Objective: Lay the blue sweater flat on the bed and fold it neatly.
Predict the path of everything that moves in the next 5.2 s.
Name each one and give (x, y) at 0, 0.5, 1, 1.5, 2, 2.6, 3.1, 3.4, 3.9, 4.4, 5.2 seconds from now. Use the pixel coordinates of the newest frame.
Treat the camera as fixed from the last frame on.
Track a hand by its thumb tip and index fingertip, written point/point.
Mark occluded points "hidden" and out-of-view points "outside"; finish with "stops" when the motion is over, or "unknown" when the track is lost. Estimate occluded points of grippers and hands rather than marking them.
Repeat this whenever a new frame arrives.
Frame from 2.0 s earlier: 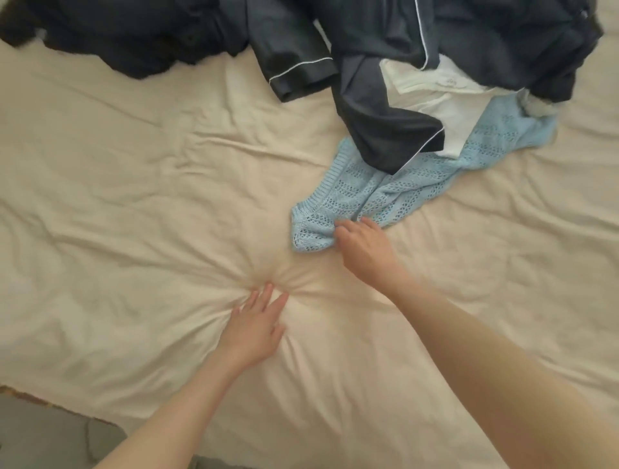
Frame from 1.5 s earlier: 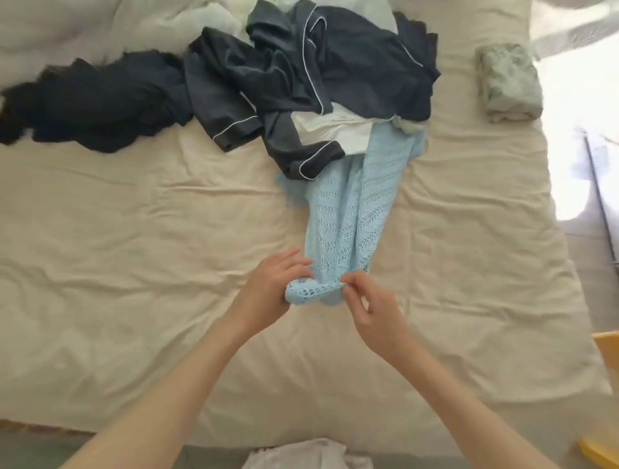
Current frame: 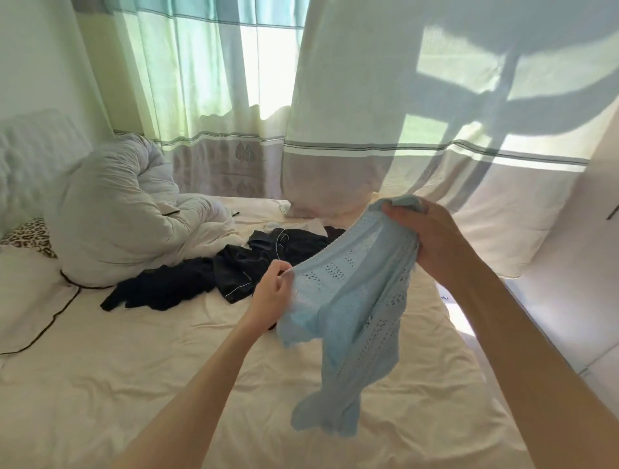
light blue knit sweater: (356, 305) (343, 311) (328, 316) (334, 384) (344, 414) (365, 465) (319, 377) (319, 378) (315, 382) (296, 375) (292, 383)
left hand: (291, 269)/(295, 277) (232, 219)/(240, 216) (222, 199)/(225, 201) (241, 339)/(242, 323) (225, 353)/(227, 351) (250, 329)/(254, 330) (259, 281)/(253, 283) (266, 290)/(262, 283) (240, 402)/(229, 404) (171, 364)/(171, 354) (231, 347)/(229, 346)
right hand: (378, 208)/(379, 210) (447, 209)/(453, 217) (451, 242)/(443, 245) (437, 319)/(439, 323) (460, 357)/(460, 365) (470, 329)/(474, 343) (376, 284)/(379, 288) (363, 293)/(368, 289) (287, 403)/(286, 385) (267, 423)/(273, 407) (278, 318)/(282, 315)

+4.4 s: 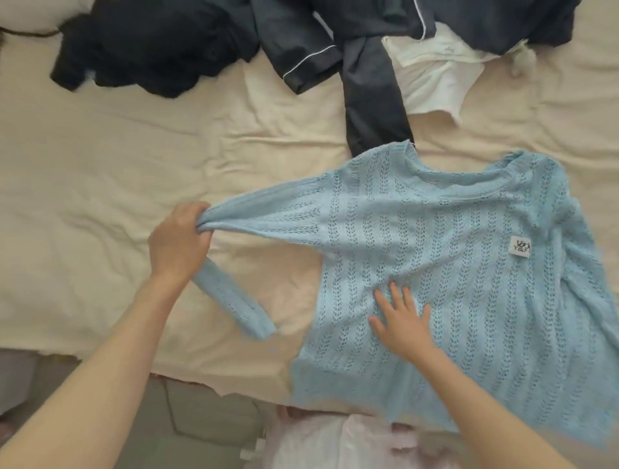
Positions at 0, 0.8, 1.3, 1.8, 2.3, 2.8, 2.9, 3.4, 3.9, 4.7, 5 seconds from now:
light blue knit sweater: (450, 285) (420, 273) (419, 258) (426, 269) (433, 281) (437, 277) (436, 278) (460, 264) (446, 259) (464, 269) (475, 267)
left hand: (208, 228)/(204, 209) (306, 189)/(300, 184) (297, 157)/(294, 133) (331, 326)/(322, 315) (350, 340)/(344, 306) (494, 265)/(492, 234) (502, 255)/(499, 222) (523, 235)/(517, 204) (512, 210)/(514, 183) (521, 288)/(520, 262) (604, 330)/(597, 320)
right hand: (370, 314)/(375, 286) (394, 141)/(400, 133) (392, 126)/(401, 101) (373, 354)/(375, 323) (524, 342)/(525, 324) (574, 176)/(556, 193) (550, 172)/(542, 186) (572, 157)/(580, 156) (567, 143)/(555, 146) outside outside

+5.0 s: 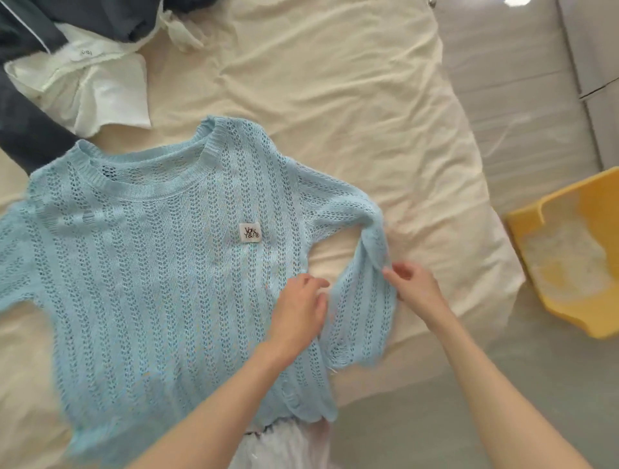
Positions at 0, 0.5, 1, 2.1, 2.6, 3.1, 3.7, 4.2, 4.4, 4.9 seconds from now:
light blue knit sweater: (174, 285) (190, 293) (178, 292) (156, 310) (135, 306) (153, 301) (140, 303) (142, 303) (136, 302) (128, 303)
left hand: (323, 291)/(327, 279) (337, 266)/(360, 267) (235, 307)/(235, 293) (84, 348)/(82, 344) (43, 338)/(44, 331) (87, 308)/(58, 314) (59, 385)/(61, 376) (69, 380)/(77, 381) (64, 383)/(75, 390) (61, 396)/(67, 408)
right hand: (384, 270)/(382, 266) (385, 280)/(371, 277) (307, 316)/(308, 309) (270, 288)/(270, 290) (274, 231)/(279, 241) (281, 242)/(286, 241) (277, 257)/(275, 265) (265, 191)/(259, 179) (242, 170)/(249, 168) (239, 207)/(240, 177)

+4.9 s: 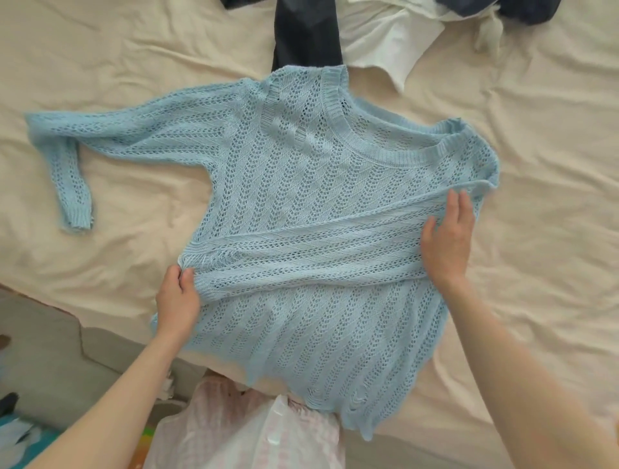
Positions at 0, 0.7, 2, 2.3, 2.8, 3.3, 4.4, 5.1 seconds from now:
light blue knit sweater: (324, 242) (326, 246) (406, 249) (381, 249) (349, 254) (263, 230) (171, 188) (123, 168)
left hand: (185, 270)/(186, 284) (210, 270)/(198, 238) (505, 178)/(504, 156) (446, 239)/(462, 217) (304, 233)/(315, 210) (54, 180)/(31, 171) outside outside
right hand: (436, 216)/(454, 191) (422, 239)/(443, 220) (466, 291)/(473, 284) (441, 283)/(441, 267) (366, 249)/(379, 224) (93, 211)/(108, 183) (43, 196)/(53, 174) (17, 187)/outside

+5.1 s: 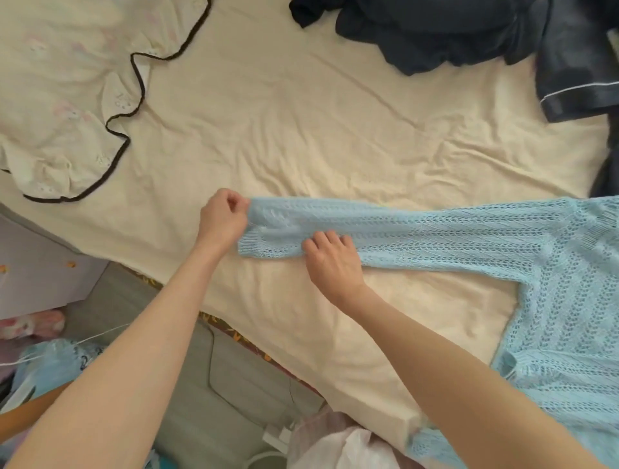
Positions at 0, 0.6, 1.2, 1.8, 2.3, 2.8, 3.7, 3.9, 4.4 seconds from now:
light blue knit sweater: (561, 319) (597, 341) outside outside outside outside outside outside outside
left hand: (241, 196)/(240, 198) (247, 225)/(245, 230) (565, 409)/(594, 396) outside outside outside (574, 324)/(550, 319) (577, 294)/(570, 301) (528, 290)/(525, 290)
right hand: (326, 270)/(319, 265) (318, 282)/(314, 262) (593, 367)/(591, 384) outside outside outside outside outside (591, 198)/(581, 206)

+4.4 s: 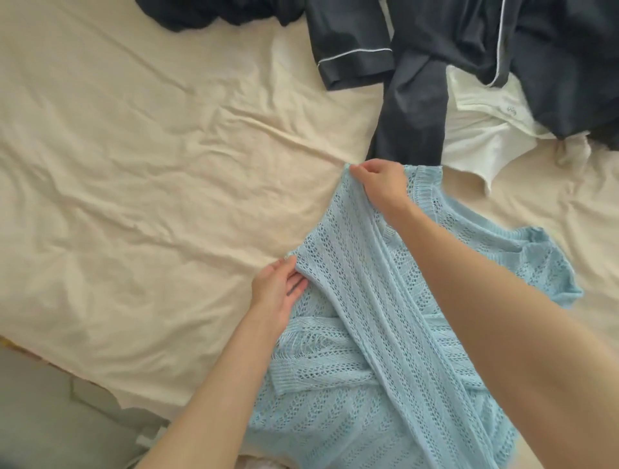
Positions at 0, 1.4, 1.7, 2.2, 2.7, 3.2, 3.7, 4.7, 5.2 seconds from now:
light blue knit sweater: (406, 324) (403, 342) (394, 336) (398, 354) (400, 371) (397, 348) (394, 347) (464, 385) (429, 277)
left hand: (299, 260)/(299, 260) (235, 427)/(228, 392) (231, 416)/(224, 405) (170, 427)/(169, 420) outside (204, 444)/(214, 440) (227, 448)/(237, 448) (314, 398)/(311, 439) (408, 204)/(399, 179)
right hand: (351, 164)/(350, 173) outside outside outside outside outside outside outside (599, 317)/(602, 304)

